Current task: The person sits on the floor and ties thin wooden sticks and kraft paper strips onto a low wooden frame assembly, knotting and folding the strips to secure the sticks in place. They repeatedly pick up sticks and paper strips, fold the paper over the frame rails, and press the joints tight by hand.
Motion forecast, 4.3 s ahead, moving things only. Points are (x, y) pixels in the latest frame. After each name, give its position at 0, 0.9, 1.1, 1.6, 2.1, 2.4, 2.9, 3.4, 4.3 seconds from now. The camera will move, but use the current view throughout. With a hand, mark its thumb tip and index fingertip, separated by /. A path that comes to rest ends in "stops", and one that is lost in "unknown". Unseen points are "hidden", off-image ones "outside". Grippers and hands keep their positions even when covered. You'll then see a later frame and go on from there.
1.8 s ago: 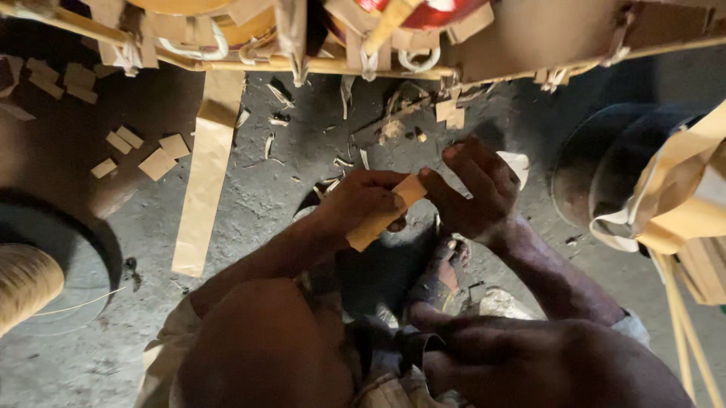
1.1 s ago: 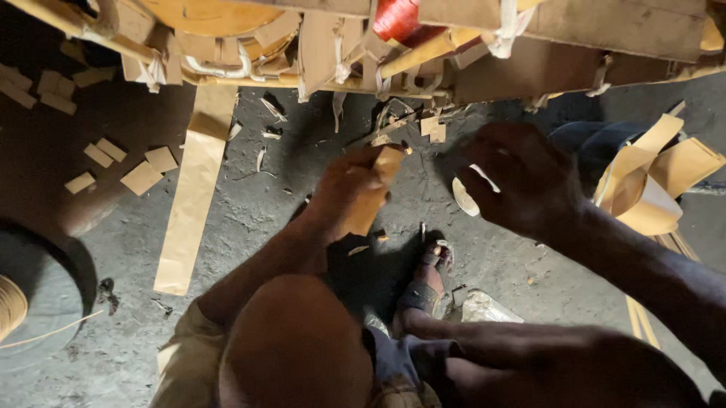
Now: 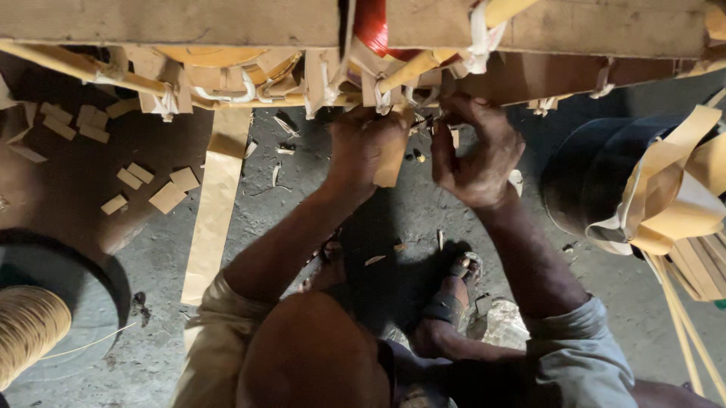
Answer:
short kraft paper strip: (392, 150) (399, 144) (393, 151) (405, 134) (424, 98) (424, 98) (415, 112) (431, 93) (431, 94)
left hand: (399, 126)/(403, 112) (404, 129)/(411, 109) (407, 118)/(413, 105) (414, 118)/(420, 109) (416, 111)/(419, 89) (403, 117)/(410, 102) (405, 115)/(411, 102) (419, 109)/(421, 92) (428, 113)/(425, 99)
right hand: (438, 117)/(477, 86) (448, 111)/(453, 84) (436, 102)/(440, 84) (443, 107)/(449, 84) (435, 109)/(436, 86) (431, 98)/(435, 86) (430, 109)/(426, 99) (428, 123)/(409, 110) (448, 108)/(439, 91)

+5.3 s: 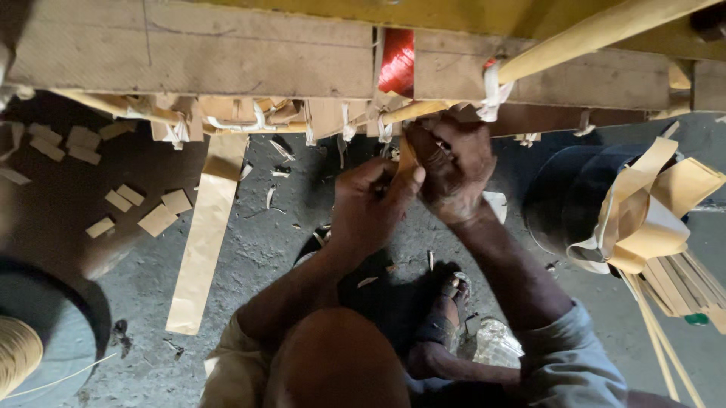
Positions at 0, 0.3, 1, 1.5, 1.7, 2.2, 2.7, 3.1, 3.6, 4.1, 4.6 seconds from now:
short kraft paper strip: (406, 159) (435, 132) (437, 119) (417, 120) (411, 127) (399, 141) (392, 178) (411, 167) (429, 128) hidden hidden
left hand: (411, 169)/(409, 181) (397, 152)/(401, 138) (402, 140)/(398, 131) (398, 138)/(400, 134) (395, 141)/(394, 132) (392, 144)/(394, 140) (396, 149)/(398, 136) (390, 151)/(399, 132) (392, 144)/(391, 130) (391, 145)/(389, 137) (386, 143)/(384, 141)
right hand: (406, 155)/(411, 131) (412, 134)/(410, 132) (408, 196)/(411, 181) (409, 197)/(407, 176) (412, 188)/(424, 186) (425, 167)/(438, 137) (396, 176)/(416, 136) (428, 166)/(432, 134) (424, 193)/(428, 185) (418, 181)/(417, 155) (409, 194)/(408, 172)

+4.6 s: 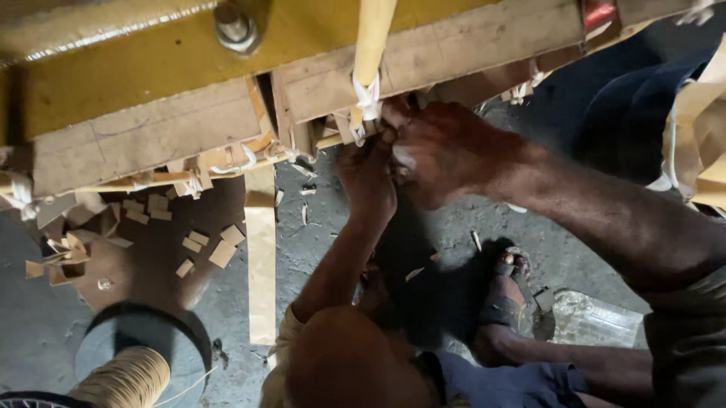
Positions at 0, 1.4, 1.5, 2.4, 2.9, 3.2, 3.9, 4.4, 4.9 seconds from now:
left hand: (389, 135)/(386, 134) (401, 137)/(393, 128) (399, 137)/(392, 127) (403, 138)/(391, 126) (403, 134)/(394, 124) (399, 130)/(395, 123) (395, 124)/(399, 115) stops
right hand: (416, 179)/(409, 158) (440, 150)/(455, 126) (470, 165)/(488, 145) (509, 193)/(513, 185) (504, 186)/(518, 179) (502, 185)/(522, 177) (444, 160)/(441, 141) (437, 175)/(425, 140) (423, 175)/(405, 137)

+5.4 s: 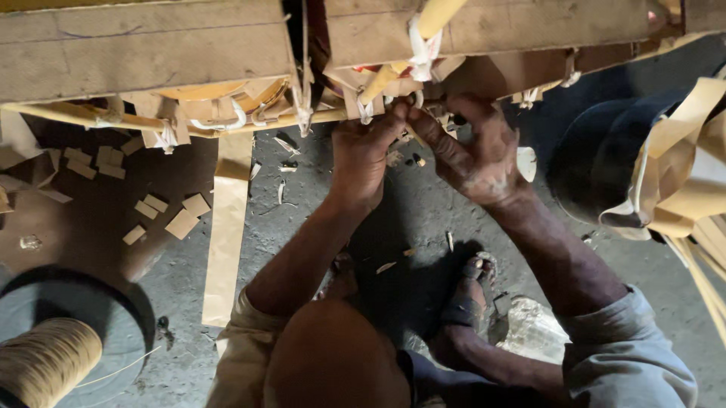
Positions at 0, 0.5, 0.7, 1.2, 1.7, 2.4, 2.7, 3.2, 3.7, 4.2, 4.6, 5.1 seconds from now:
short kraft paper strip: (414, 127) (408, 103) (413, 96) hidden hidden (407, 104) (407, 112) (405, 104) (405, 100) (406, 96) (406, 93) hidden
left hand: (400, 113)/(398, 92) (401, 125)/(406, 113) (406, 118)/(406, 105) (404, 117)/(400, 106) (403, 119)/(398, 111) (404, 118)/(399, 101) (398, 120)/(403, 105) (412, 119)/(407, 103) (408, 111)/(407, 111) (400, 115)/(394, 116) (425, 126)/(411, 116) (421, 86)/(426, 93)
right hand: (433, 129)/(415, 115) (417, 96)/(417, 85) (422, 96)/(434, 90) (422, 161)/(431, 148) (421, 158)/(412, 140) (428, 119)/(414, 94) (430, 112)/(409, 98) (422, 103)/(417, 88) (432, 159)/(440, 161) (417, 167)/(413, 151) (492, 189)/(513, 181) (533, 253)/(525, 235)

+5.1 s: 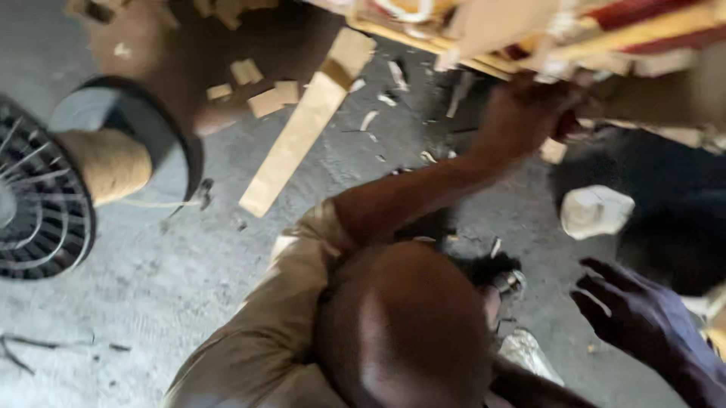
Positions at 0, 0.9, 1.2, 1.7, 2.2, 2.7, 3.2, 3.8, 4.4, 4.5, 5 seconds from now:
long wide kraft paper strip: (304, 122) (337, 133) (456, 233) (469, 221) (444, 199) (434, 142) (408, 142) (337, 49) (320, 76) stops
short kraft paper strip: hidden hidden hidden hidden hidden hidden hidden (472, 227) (448, 198) (443, 195) (446, 216)
left hand: (582, 82)/(574, 93) (359, 117)/(350, 86) (446, 234)/(475, 201) (432, 208)/(423, 203) (428, 181)/(416, 184) (406, 120)/(400, 124) (371, 112)/(371, 111) (363, 109)/(352, 52) (403, 169)/(403, 170) (397, 168)/(399, 170) (369, 177)/(387, 182)
right hand: (578, 300)/(580, 280) (486, 286)/(487, 254) (495, 240)/(499, 197) (543, 217)/(546, 216) (538, 201)/(539, 201) (522, 158)/(527, 159) (530, 174)/(537, 171) (513, 232)/(525, 225) (501, 218)/(497, 214) (502, 218)/(497, 212) (526, 252)/(518, 245)

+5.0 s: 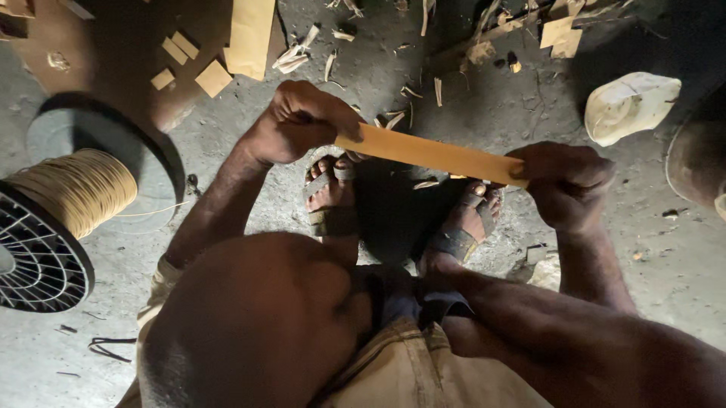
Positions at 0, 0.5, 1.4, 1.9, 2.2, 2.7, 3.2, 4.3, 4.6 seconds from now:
short kraft paper strip: (431, 155) (432, 155) (311, 158) (386, 188) (443, 191) (459, 162) (451, 171) (386, 105) (389, 117)
left hand: (334, 132)/(353, 134) (332, 131)/(355, 131) (240, 145)/(238, 128) (269, 236)/(278, 206) (356, 121)/(363, 91) (437, 155)/(435, 147) (435, 185)/(446, 168) (392, 77)/(395, 69) (395, 78)/(403, 69)
right hand: (536, 174)/(523, 169) (535, 178)/(520, 175) (404, 186)/(395, 152) (468, 188)/(461, 185) (527, 126)/(593, 81) (478, 162)/(517, 100) (466, 182)/(473, 158) (577, 132)/(596, 129) (579, 135)/(590, 134)

